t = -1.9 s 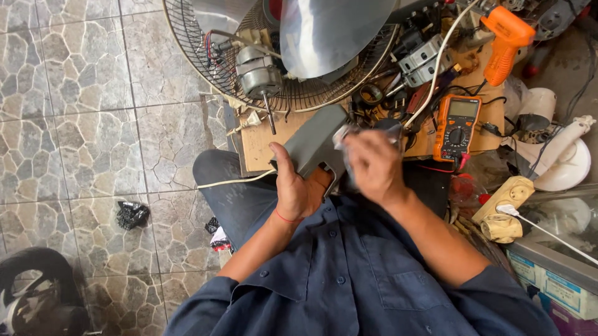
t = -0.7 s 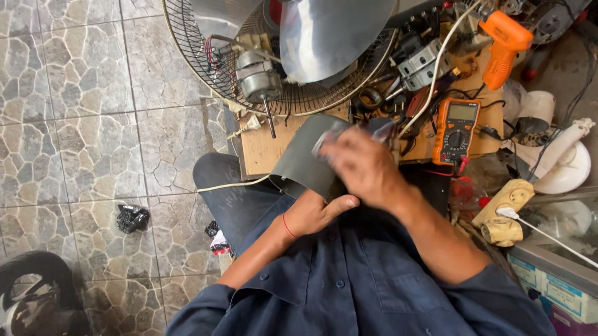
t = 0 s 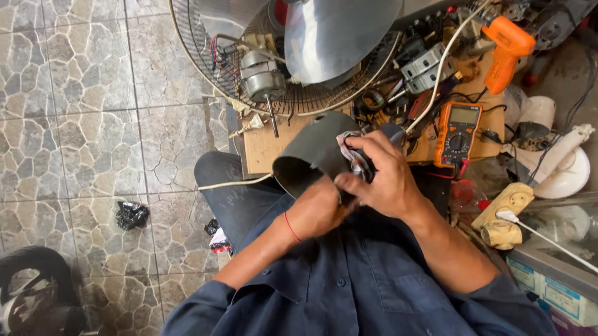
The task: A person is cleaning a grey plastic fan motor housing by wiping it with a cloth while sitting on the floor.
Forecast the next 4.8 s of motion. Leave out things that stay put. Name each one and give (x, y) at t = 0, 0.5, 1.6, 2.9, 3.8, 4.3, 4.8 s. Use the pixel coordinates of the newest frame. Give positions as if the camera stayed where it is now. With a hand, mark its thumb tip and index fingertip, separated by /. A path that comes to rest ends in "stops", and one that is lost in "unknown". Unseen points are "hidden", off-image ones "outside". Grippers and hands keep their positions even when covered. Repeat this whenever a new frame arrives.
grey plastic fan motor housing: (318, 156) (352, 149) (293, 124) (359, 164) (341, 149) (345, 165) (345, 156)
grey checked cloth: (356, 154) (397, 141) (359, 172) hidden hidden hidden hidden
left hand: (363, 199)/(354, 187) (370, 202)/(362, 178) (235, 140)/(270, 120) (333, 163)/(331, 144) (288, 132)/(311, 132) (298, 158)/(311, 142) (306, 151)/(309, 135)
right hand: (334, 181)/(343, 141) (388, 145)/(391, 130) (385, 157)/(376, 141) (361, 202)/(364, 186) (365, 204)/(367, 191) (371, 210)/(372, 196) (372, 206)/(371, 194)

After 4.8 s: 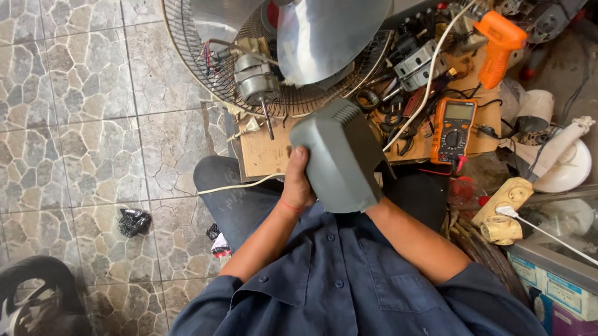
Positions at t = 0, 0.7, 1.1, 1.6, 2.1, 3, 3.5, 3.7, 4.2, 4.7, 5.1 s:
grey plastic fan motor housing: (340, 156) (350, 157) (312, 147) (327, 157) (351, 156) (333, 154) (323, 140) (338, 151) (301, 126) (298, 132) (329, 135)
grey checked cloth: hidden hidden hidden hidden hidden hidden hidden hidden (341, 195) (352, 163) (371, 164)
left hand: (301, 152)/(304, 136) (303, 164)/(305, 125) (250, 148)/(286, 132) (279, 153)/(303, 141) (282, 148)/(305, 127) (277, 138)/(300, 131) (267, 138)/(291, 123) (289, 136)/(310, 130) (239, 128)/(270, 108) (273, 162)/(288, 136) (283, 179)/(282, 142)
right hand: (369, 205)/(368, 193) (362, 201)/(361, 190) (364, 197)/(362, 187) (363, 196)/(361, 187) (361, 195)/(358, 187) (360, 192)/(358, 186) (334, 184)/(331, 179) (331, 187)/(328, 182) (353, 204)/(348, 201) (349, 146)/(351, 134) (397, 113)/(384, 119)

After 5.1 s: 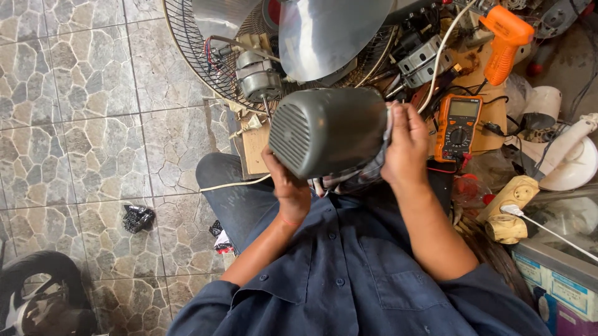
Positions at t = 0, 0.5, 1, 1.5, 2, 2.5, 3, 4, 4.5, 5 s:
grey plastic fan motor housing: (329, 132) (323, 191) (334, 171) (332, 169) (335, 173) (339, 173) (340, 173) (342, 176) stops
grey checked cloth: (372, 161) (356, 141) (349, 126) (344, 123) (336, 133) (346, 126) (346, 124) (341, 129) (346, 125) (338, 133)
left hand: (282, 175)/(282, 138) (325, 167)/(335, 145) (311, 140)/(313, 134) (311, 142)/(314, 137) (312, 144)/(316, 139) (315, 148)/(319, 144) (312, 146)/(318, 142) (318, 154)/(317, 147) stops
right hand: (399, 108)/(385, 114) (343, 154)/(344, 162) (347, 138)/(343, 128) (345, 134)/(333, 131) (335, 149)/(323, 147) (347, 137)/(334, 136) (348, 137)/(337, 133) (343, 143)/(332, 142) (352, 135)/(341, 133) (341, 150)/(328, 148)

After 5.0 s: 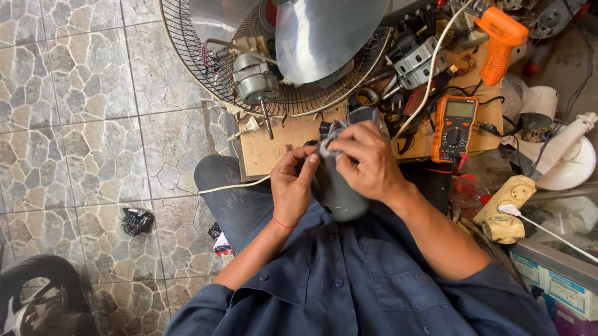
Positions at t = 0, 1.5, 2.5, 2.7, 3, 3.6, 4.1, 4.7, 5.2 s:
right hand: (341, 152)/(328, 151) (346, 141)/(336, 138) (344, 150)/(332, 148) (339, 157)/(328, 153) (336, 157)/(327, 153) (342, 154)/(332, 151) (341, 152)/(331, 148) (343, 153)/(333, 148) (341, 159)/(332, 155)

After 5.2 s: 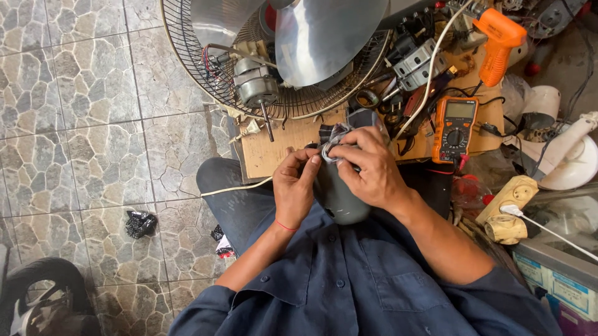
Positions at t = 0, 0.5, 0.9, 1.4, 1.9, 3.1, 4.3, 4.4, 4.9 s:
grey plastic fan motor housing: (343, 184) (355, 170) (355, 144) (339, 159) (317, 152) (314, 155) (314, 161) (312, 156) (317, 155)
grey checked cloth: (339, 138) (371, 122) (396, 114) (426, 123) (371, 125) (349, 120) (353, 124) (343, 152) (359, 163)
left hand: (318, 158)/(319, 152) (313, 155)/(314, 150) (303, 149)/(305, 143) (292, 155)/(313, 149) (280, 154)/(318, 137) (278, 152)/(321, 141) (279, 164)/(320, 141) (282, 161)/(316, 138) (281, 180)/(322, 159)
right hand: (340, 159)/(331, 156) (372, 124)/(367, 115) (415, 122)/(405, 107) (452, 110)/(444, 93) (370, 129)/(367, 121) (353, 120)/(347, 111) (354, 128)/(350, 120) (323, 169)/(318, 161) (318, 199)/(310, 191)

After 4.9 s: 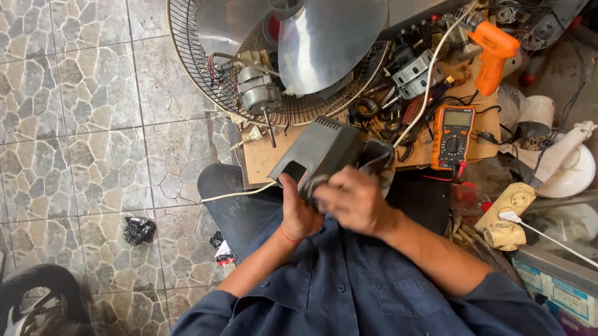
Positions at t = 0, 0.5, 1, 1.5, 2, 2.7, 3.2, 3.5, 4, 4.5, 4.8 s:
grey plastic fan motor housing: (319, 159) (314, 162) (312, 164) (317, 154) (312, 160) (312, 160) (309, 166) (312, 163) (310, 163) (304, 164) (306, 161)
grey checked cloth: (360, 166) (349, 131) (347, 151) (362, 167) (350, 148) (351, 139) (358, 152) (359, 140) (365, 157) (360, 153) (363, 162)
left hand: (283, 183)/(323, 163) (306, 165)/(334, 151) (291, 181)/(329, 152) (281, 178)/(317, 152) (342, 221)/(346, 185) (340, 210)/(336, 199) (319, 215)/(326, 182) (344, 207)/(343, 171) (281, 176)/(337, 165) (307, 210)/(323, 204) (299, 187)/(332, 190)
right hand: (319, 202)/(312, 193) (353, 136)/(347, 126) (333, 162)/(330, 151) (320, 203)/(314, 197) (354, 152)/(348, 144) (352, 144)/(348, 132) (352, 162)/(352, 150) (360, 140)/(358, 133) (322, 186)/(314, 182) (332, 171)/(322, 164) (323, 188)/(313, 182)

